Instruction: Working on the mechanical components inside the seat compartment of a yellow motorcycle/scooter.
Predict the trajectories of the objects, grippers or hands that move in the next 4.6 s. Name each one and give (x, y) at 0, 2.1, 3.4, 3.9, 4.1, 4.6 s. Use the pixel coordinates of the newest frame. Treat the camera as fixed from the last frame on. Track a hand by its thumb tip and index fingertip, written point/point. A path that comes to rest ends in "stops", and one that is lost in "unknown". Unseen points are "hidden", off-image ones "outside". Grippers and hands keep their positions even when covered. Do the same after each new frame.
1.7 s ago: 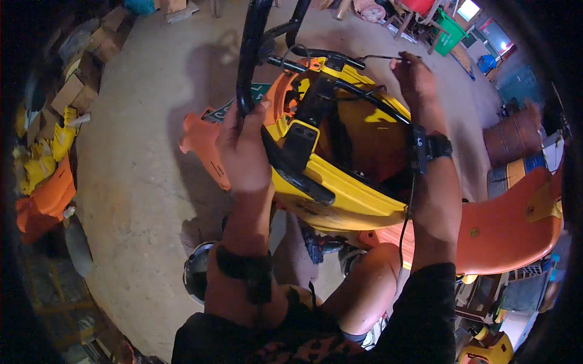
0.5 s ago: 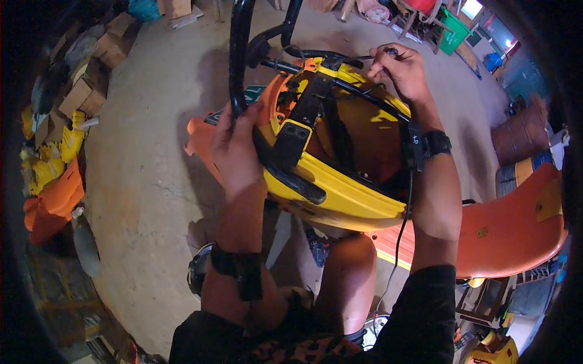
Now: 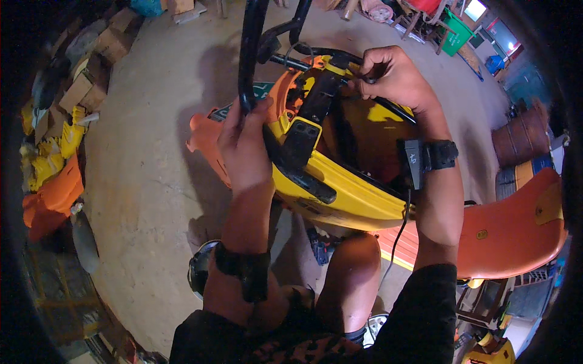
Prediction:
metal wrench: (361, 76) (371, 70) (374, 82) stops
right hand: (355, 84)/(366, 83) (388, 73)/(386, 72) (387, 82)/(386, 90) (382, 78)/(383, 88) (381, 76)/(382, 86) (388, 77)/(390, 86)

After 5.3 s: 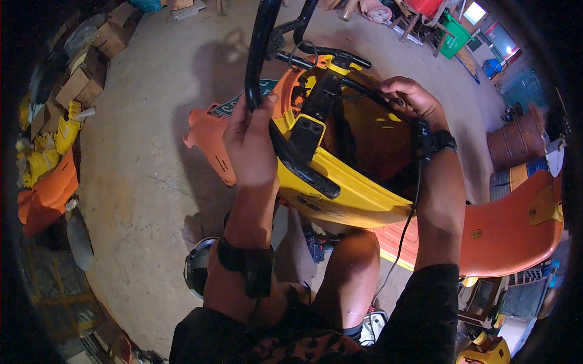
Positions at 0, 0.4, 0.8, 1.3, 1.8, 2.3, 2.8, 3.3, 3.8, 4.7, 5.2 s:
metal wrench: (375, 85) (376, 76) (375, 66) (382, 62) (380, 61) (378, 64) (373, 68) (362, 82) (344, 86) (370, 86) (376, 67)
right hand: (384, 83)/(379, 87) (391, 75)/(385, 78) (389, 64)/(385, 67) (402, 60)/(398, 62) (402, 56)/(397, 59) (392, 58)/(402, 69) (382, 69)/(397, 73) (356, 91)/(370, 84) (347, 100)/(358, 90) (384, 101)/(390, 92) (395, 68)/(392, 67)

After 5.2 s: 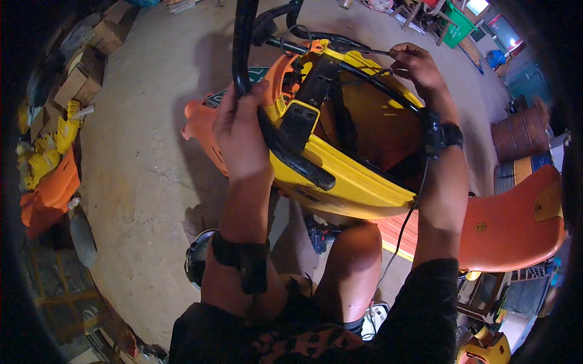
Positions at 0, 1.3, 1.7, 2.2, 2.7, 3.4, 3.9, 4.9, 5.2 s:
metal wrench: (375, 52) (367, 40) (368, 43) (371, 49) (373, 50) (362, 36) (326, 20) (368, 62) (362, 63)
right hand: (395, 53)/(393, 52) (390, 33)/(389, 35) (391, 38)/(387, 40) (390, 49)/(388, 52) (390, 48)/(388, 51) (364, 23)/(370, 25) outside (388, 72)/(383, 78) (383, 71)/(374, 72)

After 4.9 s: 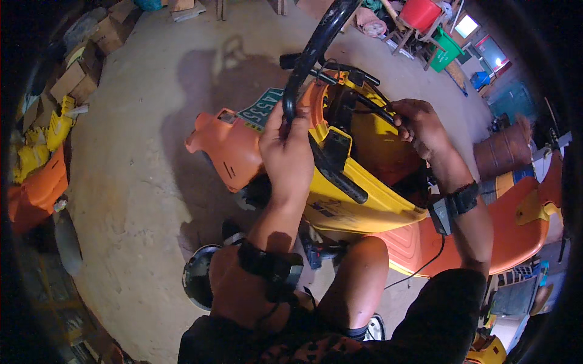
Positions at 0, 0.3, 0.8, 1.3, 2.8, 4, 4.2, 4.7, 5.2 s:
metal wrench: (380, 96) (374, 95) (374, 96) (372, 97) (375, 96) (373, 96) (373, 93) (379, 83) (369, 61)
right hand: (397, 105)/(391, 109) (392, 104)/(383, 104) (394, 105)/(384, 100) (391, 104)/(379, 102) (386, 100)/(387, 105) (386, 102)/(381, 111) (391, 99)/(385, 104) (387, 82)/(386, 83) (381, 42)/(378, 42)

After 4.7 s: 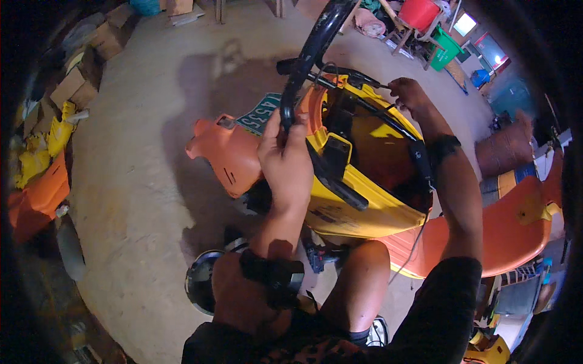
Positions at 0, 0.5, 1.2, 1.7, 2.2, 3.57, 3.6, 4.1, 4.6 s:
metal wrench: (381, 86) (370, 63) (374, 98) (370, 99) (366, 101) (386, 88) (386, 88) (376, 94) (366, 97)
right hand: (389, 85)/(388, 85) (381, 44)/(379, 44) (392, 116)/(389, 112) (382, 114)/(387, 115) (384, 125)/(385, 122) (409, 102)/(404, 95) (410, 104)/(404, 97) (397, 109)/(392, 102) (389, 117)/(380, 111)

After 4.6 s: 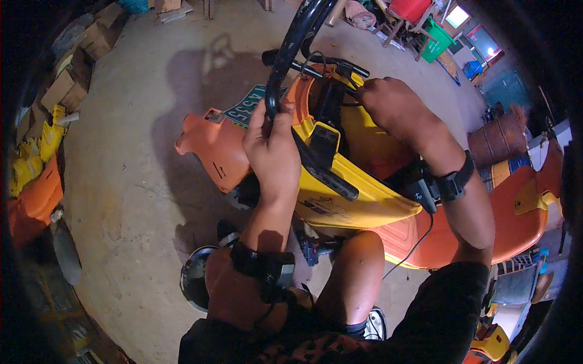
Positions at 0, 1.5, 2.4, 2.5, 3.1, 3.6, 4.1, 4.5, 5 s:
metal wrench: (353, 86) (368, 85) (362, 94) (369, 92) (370, 68) (374, 86) (374, 87) (368, 85) (346, 86)
right hand: (376, 106)/(368, 100) (395, 103)/(385, 92) (384, 121)/(380, 116) (393, 116)/(391, 111) (386, 67)/(387, 67) (398, 94)/(398, 93) (400, 102)/(392, 95) (394, 95)/(389, 92) (368, 105)/(361, 96)

